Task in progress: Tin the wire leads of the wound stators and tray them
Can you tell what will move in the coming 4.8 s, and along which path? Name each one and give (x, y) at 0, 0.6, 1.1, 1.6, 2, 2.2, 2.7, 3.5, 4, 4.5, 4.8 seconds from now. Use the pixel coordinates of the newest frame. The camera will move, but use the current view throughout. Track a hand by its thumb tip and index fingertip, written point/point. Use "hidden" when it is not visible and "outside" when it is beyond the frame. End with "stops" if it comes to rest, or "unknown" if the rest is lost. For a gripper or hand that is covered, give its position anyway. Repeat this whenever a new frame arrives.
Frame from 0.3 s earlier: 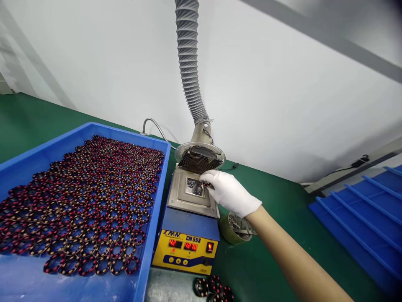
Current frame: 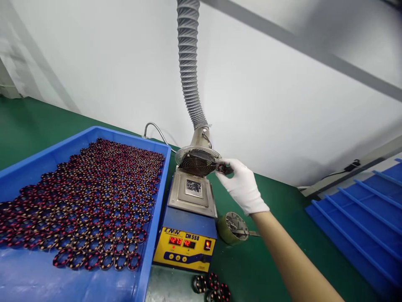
wound ring stator with red and copper wire: (224, 168) (221, 200) (32, 291) (44, 260) stops
wound ring stator with red and copper wire: hidden hidden hidden hidden (198, 290) (207, 301) hidden hidden outside outside hidden
right hand: (219, 173)/(216, 164) (198, 210)/(203, 196) outside (74, 271)/(69, 261) (201, 296)/(196, 301) (203, 295)/outside unknown

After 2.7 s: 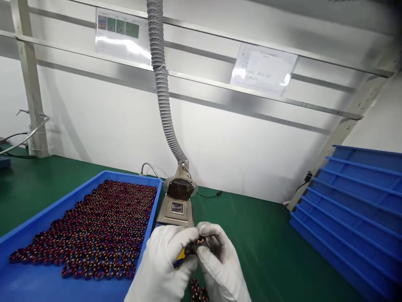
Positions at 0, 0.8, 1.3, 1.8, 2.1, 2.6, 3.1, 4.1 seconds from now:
wound ring stator with red and copper wire: (200, 243) (187, 241) (178, 243) (176, 243) (175, 247) (181, 246) (179, 246) (174, 249)
left hand: (194, 253)/(199, 235) (180, 243)/(187, 229) (175, 234)/(179, 234) (161, 225)/(162, 228) (174, 238)/(177, 239) (184, 252)/(189, 238) (171, 246)/(177, 247) (177, 234)/(179, 226)
right hand: (204, 251)/(205, 238) (190, 239)/(188, 229) (183, 242)/(182, 232) (181, 243)/(181, 233) (180, 244)/(179, 231) (187, 242)/(185, 233) (186, 245)/(183, 234) (173, 253)/(175, 255)

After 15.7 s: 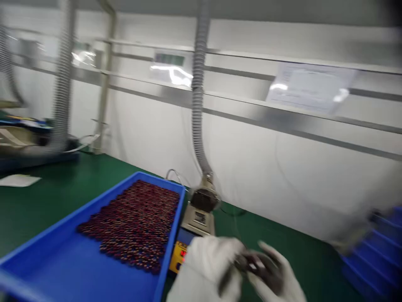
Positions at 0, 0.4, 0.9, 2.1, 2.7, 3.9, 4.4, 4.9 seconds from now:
wound ring stator with red and copper wire: hidden (227, 246) (221, 246) (218, 246) (215, 249) (219, 250) (213, 253) (214, 252)

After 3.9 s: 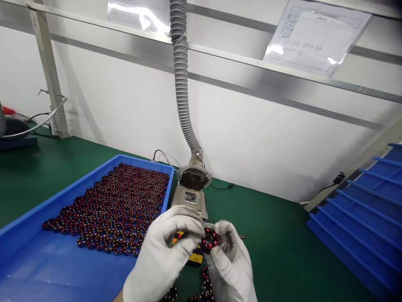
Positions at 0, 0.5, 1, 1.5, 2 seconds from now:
wound ring stator with red and copper wire: (209, 240) (202, 243) (203, 240) (200, 238) (201, 237)
left hand: (196, 233)/(202, 240) (204, 223)/(204, 219) (193, 224)/(191, 219) (184, 211)/(181, 204) (188, 216)/(188, 205)
right hand: (213, 243)/(217, 234) (197, 243)/(205, 252) (200, 244)/(205, 251) (197, 241)/(203, 250) (199, 241)/(204, 248)

